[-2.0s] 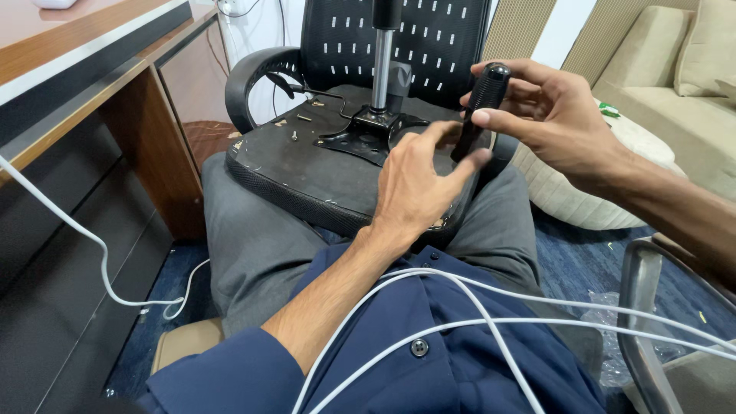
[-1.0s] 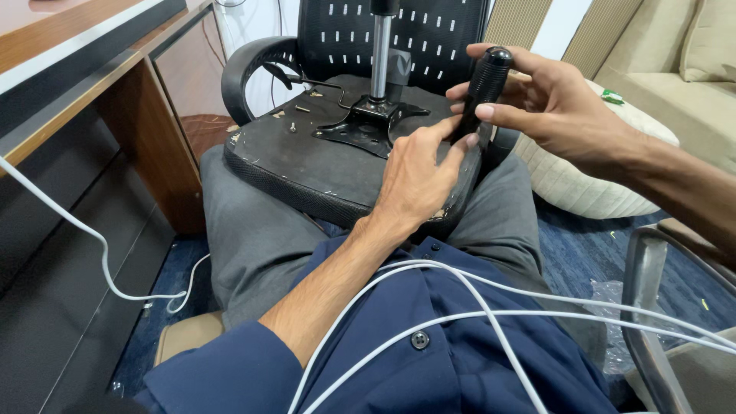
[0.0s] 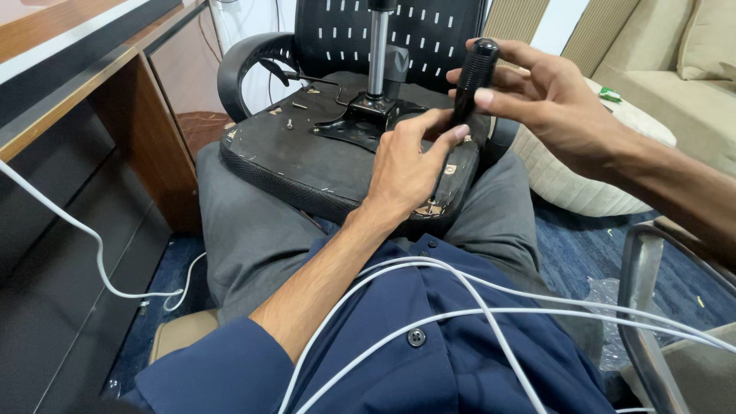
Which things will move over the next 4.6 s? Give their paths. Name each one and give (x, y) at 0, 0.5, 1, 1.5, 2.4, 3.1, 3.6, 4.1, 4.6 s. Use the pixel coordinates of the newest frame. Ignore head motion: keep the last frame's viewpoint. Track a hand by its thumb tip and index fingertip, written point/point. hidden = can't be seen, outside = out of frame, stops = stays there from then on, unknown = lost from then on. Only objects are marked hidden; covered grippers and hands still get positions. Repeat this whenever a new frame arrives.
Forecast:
right hand: (484, 102)/(470, 55) (482, 99)/(466, 61) (482, 99)/(463, 56) (479, 96)/(462, 58) (470, 107)/(464, 78) (473, 106)/(461, 65) (476, 104)/(465, 57) stops

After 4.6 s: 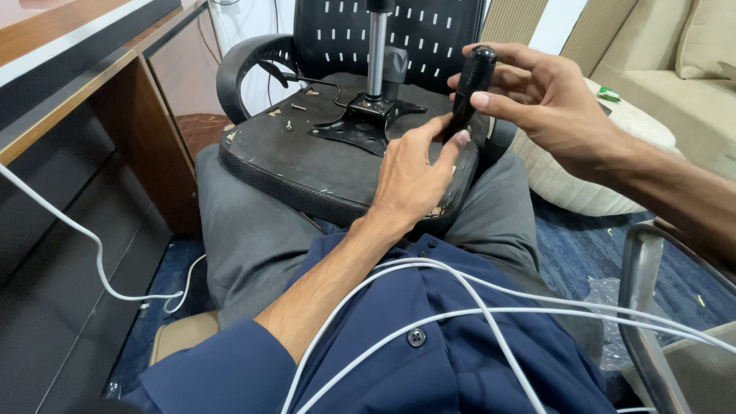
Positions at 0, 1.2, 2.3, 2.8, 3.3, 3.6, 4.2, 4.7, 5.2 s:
left hand: (468, 133)/(461, 115) (475, 146)/(447, 120) (483, 147)/(452, 116) (472, 147)/(448, 122) (479, 148)/(449, 120) (462, 144)/(459, 129) (464, 138)/(458, 116) (464, 142)/(453, 118) (462, 145)/(458, 120)
right hand: (479, 103)/(466, 54) (472, 111)/(469, 73) (468, 117)/(471, 82) (468, 113)/(465, 72) (468, 119)/(466, 82) (479, 104)/(463, 56) stops

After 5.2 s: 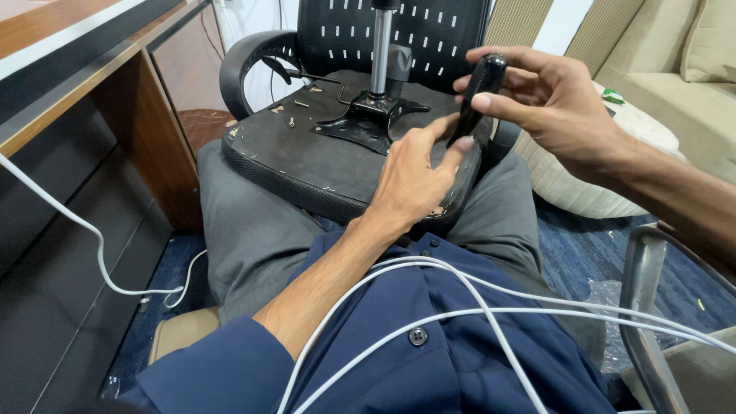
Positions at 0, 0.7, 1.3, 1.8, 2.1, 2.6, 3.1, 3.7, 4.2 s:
left hand: (466, 147)/(463, 122) (477, 142)/(464, 120) (474, 138)/(462, 120) (477, 136)/(466, 113) (488, 148)/(457, 112) (482, 151)/(448, 119) (479, 154)/(451, 125) (477, 156)/(458, 131) (476, 154)/(452, 130)
right hand: (482, 105)/(469, 59) (473, 114)/(470, 80) (478, 99)/(468, 63) (484, 106)/(471, 70) (478, 113)/(481, 75) (474, 116)/(479, 83) stops

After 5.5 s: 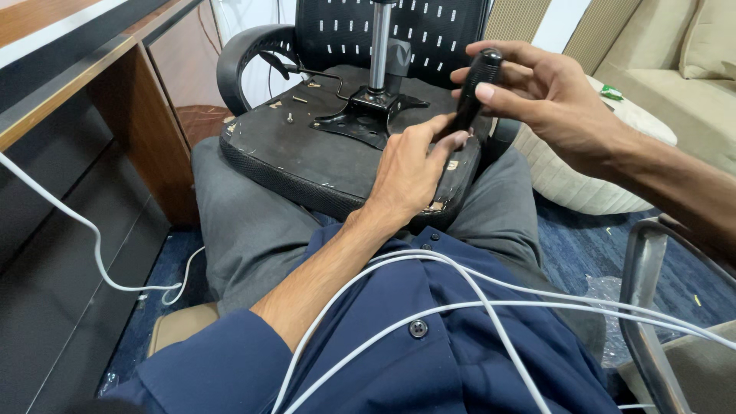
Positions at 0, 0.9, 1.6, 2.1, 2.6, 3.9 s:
left hand: (462, 134)/(462, 119) (477, 149)/(458, 127) (472, 146)/(464, 127) (479, 148)/(464, 124) (482, 145)/(463, 116) (475, 151)/(460, 125)
right hand: (488, 98)/(475, 56) (474, 116)/(484, 67) (475, 110)/(481, 73) (476, 107)/(489, 66) (479, 106)/(488, 61) (478, 100)/(488, 56)

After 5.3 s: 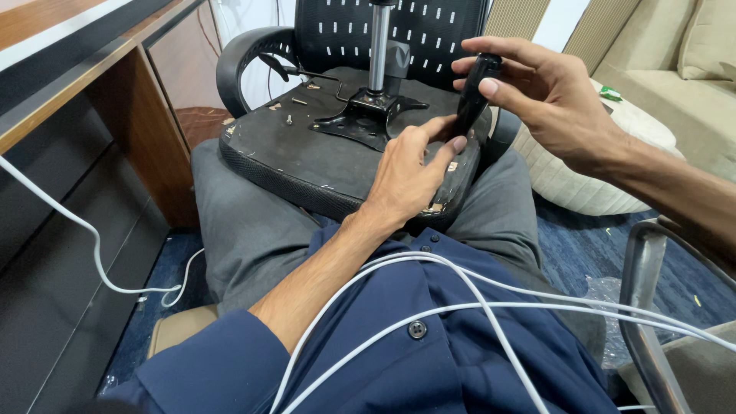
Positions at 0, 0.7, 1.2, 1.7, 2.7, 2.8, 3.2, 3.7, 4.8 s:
black-handled screwdriver: (473, 100) (468, 101) (471, 99) (491, 93) (475, 87) (477, 86) (479, 80) (470, 86) (385, 147)
black office chair with upturned seat and gas lift: (344, 135) (344, 135) (344, 135) (341, 138) (342, 131) (342, 132) (338, 135) (333, 143) (329, 142)
left hand: (461, 145)/(460, 124) (477, 143)/(464, 116) (481, 165)/(448, 117) (438, 228)/(401, 202) (354, 199)/(366, 150) (350, 203)/(362, 154) (343, 215)/(356, 168) (368, 205)/(369, 171) (378, 135)/(386, 140)
right hand: (489, 92)/(471, 51) (476, 99)/(469, 49) (486, 82)/(484, 32) (502, 72)/(514, 25) (494, 75)/(516, 27) (493, 71)/(516, 23) (497, 60)/(521, 16) (481, 68)/(511, 29) (395, 175)/(386, 136)

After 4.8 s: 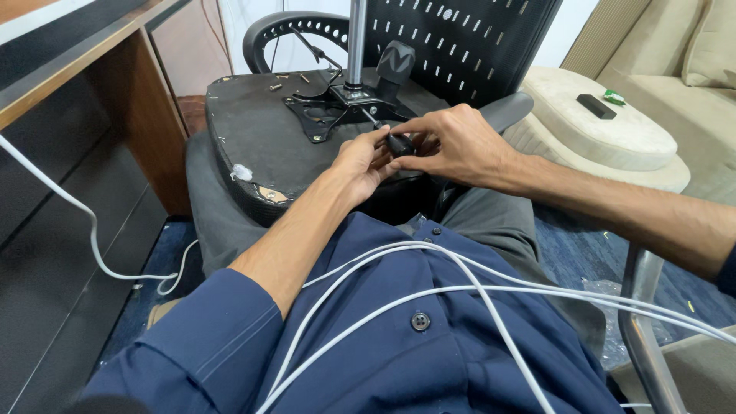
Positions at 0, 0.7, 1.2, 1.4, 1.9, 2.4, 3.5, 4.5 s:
black-handled screwdriver: (392, 139) (387, 127) (393, 118) (392, 117) (394, 116) (396, 115) (403, 106) (407, 111)
left hand: (384, 127)/(392, 133) (378, 124)/(388, 131) (384, 117)/(394, 123) (382, 108)/(393, 124) (382, 101)/(394, 114) (385, 107)/(394, 113) (393, 104)/(403, 106) (399, 109)/(403, 116)
right hand: (403, 166)/(394, 128) (401, 135)/(395, 117) (401, 126)/(399, 108) (401, 121)/(386, 102) (399, 129)/(387, 104) (403, 128)/(409, 105) (410, 113)/(423, 100) (408, 117)/(425, 97)

